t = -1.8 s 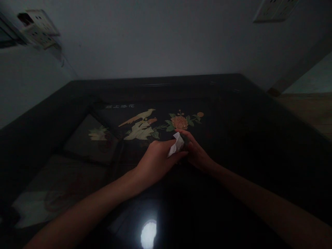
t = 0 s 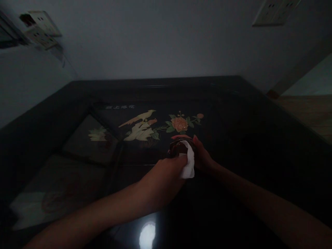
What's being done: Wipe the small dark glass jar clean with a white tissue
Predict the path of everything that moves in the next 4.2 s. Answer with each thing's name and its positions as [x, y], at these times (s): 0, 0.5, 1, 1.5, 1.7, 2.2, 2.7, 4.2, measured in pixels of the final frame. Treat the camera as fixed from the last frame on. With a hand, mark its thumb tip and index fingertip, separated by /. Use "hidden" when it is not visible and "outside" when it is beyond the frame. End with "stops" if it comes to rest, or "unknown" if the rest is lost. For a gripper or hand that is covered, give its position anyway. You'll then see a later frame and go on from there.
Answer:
white tissue: [188, 162] [187, 169] [185, 167] [190, 166] [189, 169] [181, 164] [188, 161] [190, 163]
left hand: [182, 172]/[189, 173] [176, 169]/[184, 164] [176, 168]/[184, 158] [180, 179]/[193, 171] [179, 179]/[192, 167] [173, 164]/[181, 157] [185, 174]/[189, 175] [180, 177]/[192, 172]

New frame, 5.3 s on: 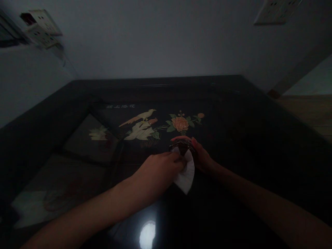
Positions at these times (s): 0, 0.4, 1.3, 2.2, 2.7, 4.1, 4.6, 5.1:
small dark glass jar: [183, 149] [182, 147] [184, 146] [184, 147] [182, 148] [188, 138] [188, 139] [194, 142]
white tissue: [185, 171] [191, 160] [183, 168] [184, 168] [188, 172] [191, 160] [186, 157] [181, 146]
left hand: [173, 170]/[183, 170] [183, 174]/[196, 172] [174, 165]/[183, 158] [174, 167]/[183, 160] [175, 173]/[185, 170] [178, 169]/[196, 150] [179, 159]/[189, 149] [167, 151]/[180, 135]
right hand: [191, 136]/[175, 141] [194, 134]/[176, 138] [192, 136]/[176, 140] [192, 136]/[177, 139] [191, 137]/[175, 141] [197, 128]/[177, 134] [196, 129]/[179, 135] [197, 127]/[180, 131]

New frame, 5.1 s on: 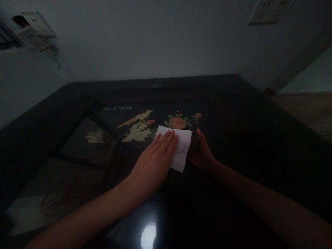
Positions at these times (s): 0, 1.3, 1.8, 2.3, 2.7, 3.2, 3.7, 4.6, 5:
small dark glass jar: [191, 142] [186, 135] [188, 137] [184, 139] [183, 140] [183, 142] [180, 144] stops
white tissue: [177, 147] [167, 135] [172, 135] [179, 151] [184, 152] [180, 154] [186, 158] [183, 151] [183, 151]
left hand: [164, 152]/[176, 136] [169, 132]/[172, 132] [171, 146]/[180, 130] [172, 160]/[186, 148] [183, 165]/[193, 154] [176, 164]/[183, 157] [182, 171]/[191, 159] [180, 168]/[189, 161] [178, 164]/[186, 153]
right hand: [194, 127]/[177, 132] [200, 128]/[188, 124] [195, 133]/[185, 126] [194, 139]/[180, 132] [194, 139]/[178, 134] [191, 140]/[175, 137] [194, 140]/[173, 139] [193, 136]/[172, 139] [192, 137]/[172, 139]

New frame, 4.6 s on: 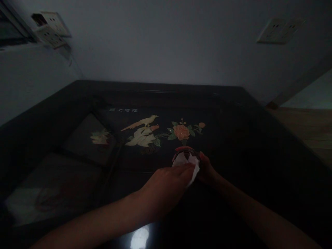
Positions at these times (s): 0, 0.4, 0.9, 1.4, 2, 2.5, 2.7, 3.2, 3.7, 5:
small dark glass jar: [187, 156] [186, 156] [185, 161] [184, 161] [186, 160] [185, 161] stops
white tissue: [188, 165] [188, 165] [190, 168] [188, 169] [188, 166] [188, 166] [188, 166] [187, 168] [188, 166] [189, 172]
left hand: [184, 182]/[193, 175] [183, 178]/[191, 167] [191, 181]/[193, 176] [189, 182]/[187, 175] [193, 181]/[192, 166] [191, 180]/[190, 169] [193, 180]/[193, 170] [191, 182]/[187, 176] [190, 179]/[189, 166] [184, 183]/[185, 180]

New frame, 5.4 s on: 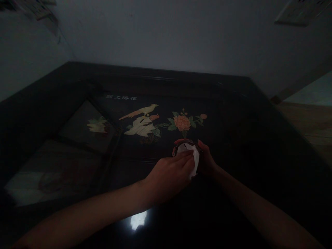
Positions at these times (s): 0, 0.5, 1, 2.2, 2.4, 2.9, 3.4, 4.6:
left hand: [192, 173]/[193, 164] [183, 167]/[186, 163] [188, 169]/[194, 160] [189, 169]/[193, 160] [189, 172]/[189, 168] [183, 170]/[188, 162] [185, 171]/[190, 159] [189, 169]/[187, 168]

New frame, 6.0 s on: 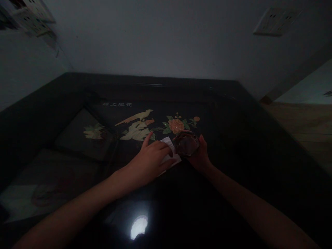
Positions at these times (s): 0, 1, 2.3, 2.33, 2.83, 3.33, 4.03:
small dark glass jar: [186, 145] [176, 151] [143, 149] [143, 149] [157, 169] [159, 162] [163, 166]
white tissue: [170, 154] [166, 170] [161, 168] [161, 168] [174, 162] [181, 154] [175, 162]
left hand: [175, 160]/[174, 156] [182, 157]/[179, 137] [129, 143]/[149, 143] [129, 144]/[150, 143] [145, 162]/[160, 152] [148, 163]/[157, 145] [157, 175]/[169, 154]
right hand: [199, 134]/[185, 132] [186, 162]/[177, 138] [159, 150]/[164, 148] [159, 150]/[164, 148] [176, 152]/[177, 148] [191, 150]/[184, 144] [179, 171]/[170, 153]

